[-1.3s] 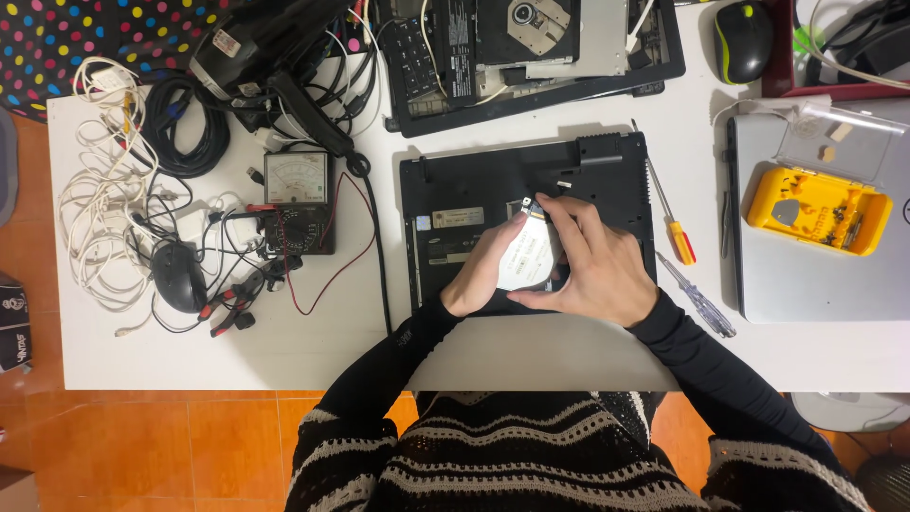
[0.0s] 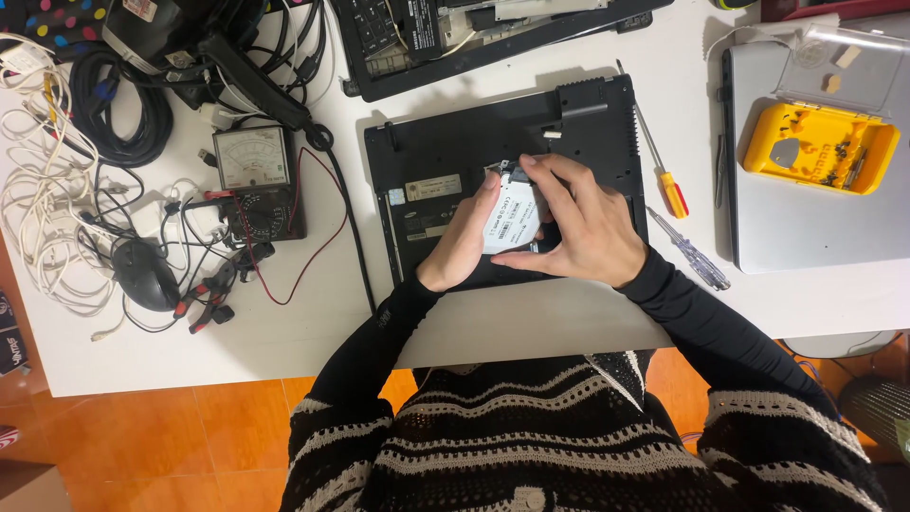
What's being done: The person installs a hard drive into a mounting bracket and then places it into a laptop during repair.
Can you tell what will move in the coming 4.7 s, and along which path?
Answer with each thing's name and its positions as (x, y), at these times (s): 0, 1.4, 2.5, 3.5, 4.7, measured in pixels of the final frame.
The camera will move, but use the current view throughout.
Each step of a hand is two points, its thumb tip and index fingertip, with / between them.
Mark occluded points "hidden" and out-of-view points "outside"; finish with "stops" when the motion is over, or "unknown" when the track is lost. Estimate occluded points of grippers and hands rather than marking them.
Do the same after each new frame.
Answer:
left hand: (485, 174)/(540, 200) (470, 183)/(539, 191) (532, 220)/(536, 166) (537, 227)/(541, 172) (537, 226)/(538, 174)
right hand: (501, 263)/(530, 158) (508, 258)/(534, 152) (517, 261)/(536, 152) (520, 262)/(540, 160) (520, 268)/(541, 157)

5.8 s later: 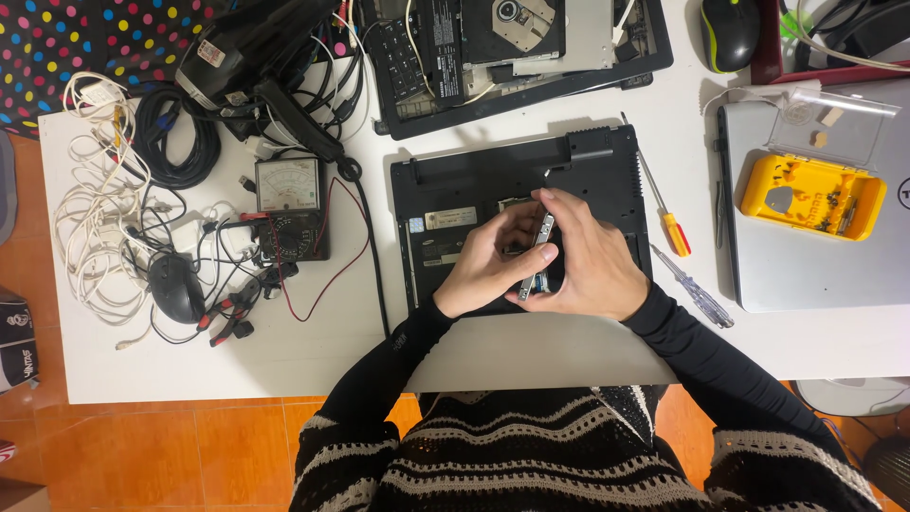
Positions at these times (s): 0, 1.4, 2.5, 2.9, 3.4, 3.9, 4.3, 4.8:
hard drive in metal mounting bracket: (536, 253) (498, 220) (488, 223) (491, 225) (492, 207) (493, 196) (501, 198) (504, 199)
left hand: (549, 255)/(544, 208) (507, 216)/(504, 174) (484, 212)/(512, 180) (489, 211)/(517, 181) (484, 195)/(515, 160) (489, 187)/(516, 153) (504, 191)/(522, 154) (508, 191)/(527, 156)
right hand: (516, 296)/(547, 191) (518, 288)/(554, 189) (530, 277)/(548, 219) (532, 273)/(546, 223) (544, 258)/(550, 221) (870, 213)/(880, 204) outside outside

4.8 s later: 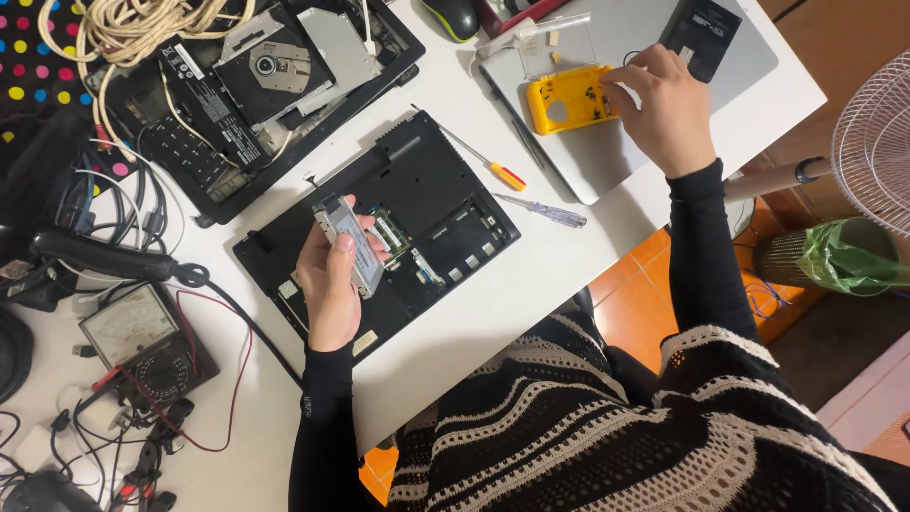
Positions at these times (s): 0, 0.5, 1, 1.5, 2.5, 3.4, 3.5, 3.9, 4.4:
hard drive in metal mounting bracket: (350, 245) (363, 243) (367, 241) (367, 233) (363, 229) (360, 232) (359, 232) (360, 233) (372, 235)
left hand: (346, 235)/(352, 200) (359, 228)/(359, 196) (366, 229)/(366, 198) (369, 223)/(369, 191) (364, 217)/(366, 184) (360, 218)/(364, 187) (359, 219)/(363, 187) (359, 220)/(363, 187) (371, 222)/(371, 190)

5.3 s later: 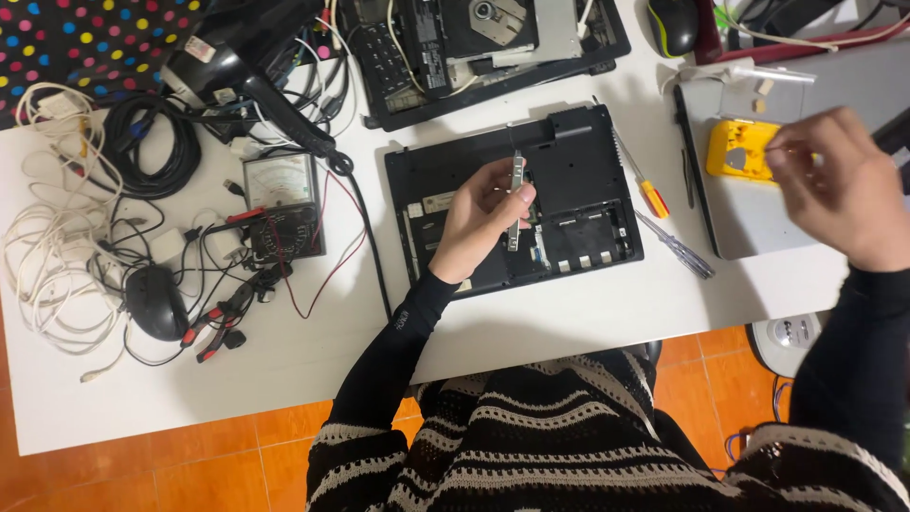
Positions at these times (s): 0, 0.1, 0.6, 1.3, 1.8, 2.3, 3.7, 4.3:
hard drive in metal mounting bracket: (515, 203) (516, 202) (518, 203) (524, 206) (523, 217) (522, 222) stops
tiny screw: hidden hidden hidden (542, 185) (543, 194) (547, 198) stops
left hand: (529, 191)/(526, 164) (529, 190)/(524, 164) (529, 191)/(520, 173) (539, 198)/(529, 178) (538, 203)/(539, 194) (538, 211)/(544, 213) (537, 216)/(535, 198) (535, 216)/(531, 199)
right hand: (776, 154)/(783, 148) (720, 159)/(724, 152) (548, 183)/(553, 176) (545, 185)/(548, 176) (546, 194)/(546, 187) (550, 199)/(549, 193) stops

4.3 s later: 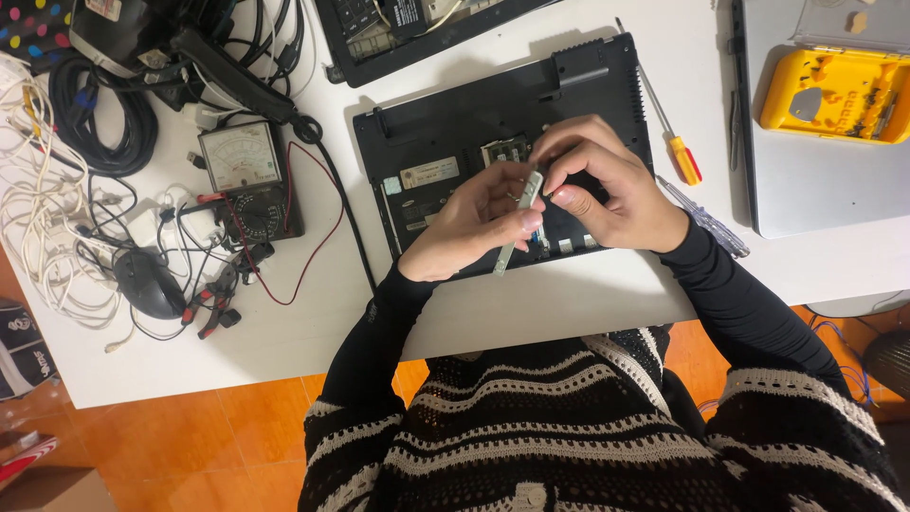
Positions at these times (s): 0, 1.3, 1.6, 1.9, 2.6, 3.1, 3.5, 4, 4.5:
hard drive in metal mounting bracket: (519, 222) (485, 181) (482, 181) (494, 195) (523, 216) stops
left hand: (532, 214)/(538, 178) (491, 168)/(486, 138) (489, 167)/(486, 138) (505, 180)/(502, 146) (535, 213)/(533, 174) (533, 212)/(537, 179) (533, 212)/(537, 184) (536, 218)/(537, 188) (540, 222)/(528, 173)
right hand: (550, 200)/(553, 187) (499, 263)/(498, 240) (497, 263)/(495, 242) (519, 255)/(524, 240) (558, 185)/(557, 175) (549, 191)/(545, 183) (550, 193)/(545, 184) (553, 196)/(546, 189) (559, 186)/(559, 177)

